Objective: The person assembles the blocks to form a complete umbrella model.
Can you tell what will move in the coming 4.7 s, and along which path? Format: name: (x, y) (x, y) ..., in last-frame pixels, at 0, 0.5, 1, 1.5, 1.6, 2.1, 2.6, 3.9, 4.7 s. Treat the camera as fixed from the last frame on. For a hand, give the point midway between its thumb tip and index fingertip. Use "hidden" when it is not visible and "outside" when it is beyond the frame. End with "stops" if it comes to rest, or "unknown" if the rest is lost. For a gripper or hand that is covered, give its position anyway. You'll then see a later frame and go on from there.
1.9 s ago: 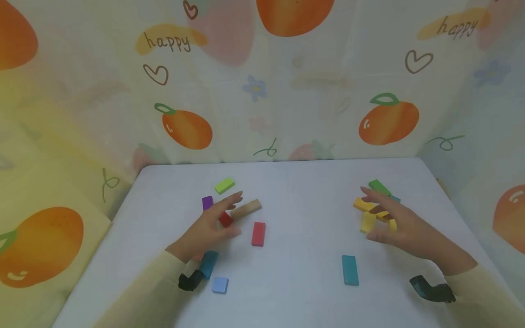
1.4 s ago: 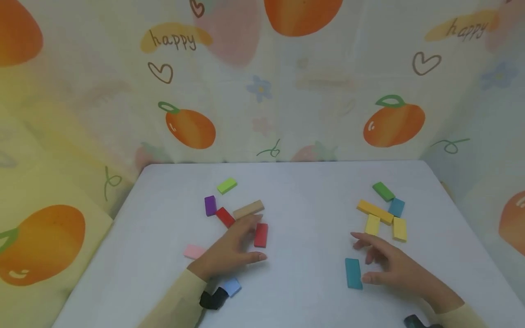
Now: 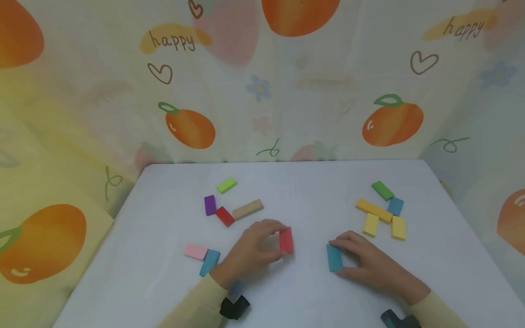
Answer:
coral red block: (286, 241) (300, 266) stops
teal block: (335, 257) (319, 238) (301, 232) (300, 232) (300, 232) (299, 237) stops
left hand: (283, 241) (298, 265) (299, 270) (304, 282) (304, 279) (302, 273) stops
right hand: (325, 255) (311, 237) (296, 226) (296, 227) (296, 227) (295, 231) (294, 235) stops

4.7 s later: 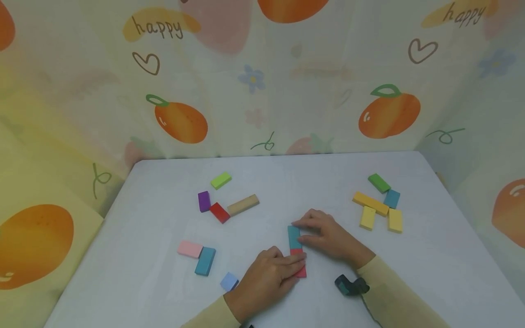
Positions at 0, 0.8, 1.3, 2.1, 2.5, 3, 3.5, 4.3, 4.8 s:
short yellow block: (395, 220) (395, 220) (395, 220) (395, 220) (394, 219) (394, 219) (394, 219) (391, 210) (369, 209)
right hand: (290, 232) (306, 210) (347, 199) (392, 207) (382, 215) (382, 218) (382, 218) (380, 208) (360, 208)

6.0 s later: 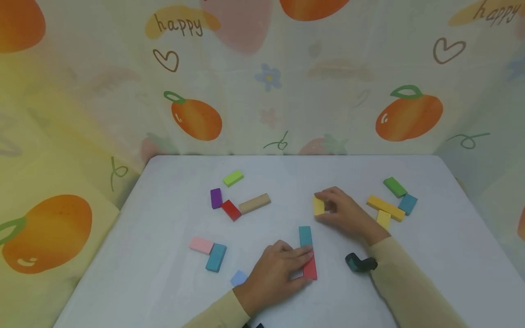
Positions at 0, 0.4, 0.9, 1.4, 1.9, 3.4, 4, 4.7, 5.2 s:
short yellow block: (319, 206) (308, 209) (303, 215) (303, 215) (303, 215) (304, 218) stops
right hand: (310, 205) (302, 204) (297, 211) (294, 214) (294, 216) (297, 218) (298, 215) stops

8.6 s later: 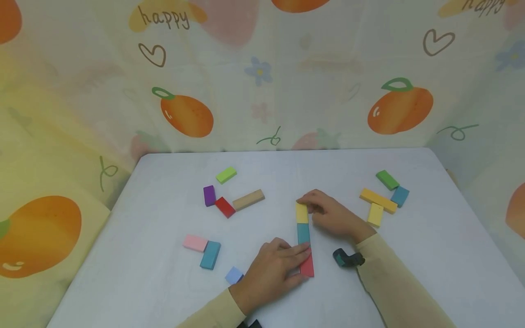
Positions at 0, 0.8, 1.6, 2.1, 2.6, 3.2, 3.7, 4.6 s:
right hand: (300, 208) (301, 208) (304, 206) (303, 207) (303, 206) (302, 195) (327, 179) (372, 187)

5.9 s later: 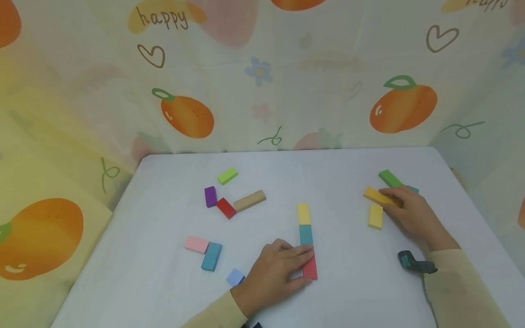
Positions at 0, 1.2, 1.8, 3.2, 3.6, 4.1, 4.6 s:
long orange-yellow block: (382, 199) (366, 193) (341, 193) (318, 198) stops
left hand: (309, 265) (309, 265) (309, 265) (309, 265) (309, 265) (310, 265) (304, 252)
right hand: (375, 199) (360, 194) (335, 193) (310, 199) stops

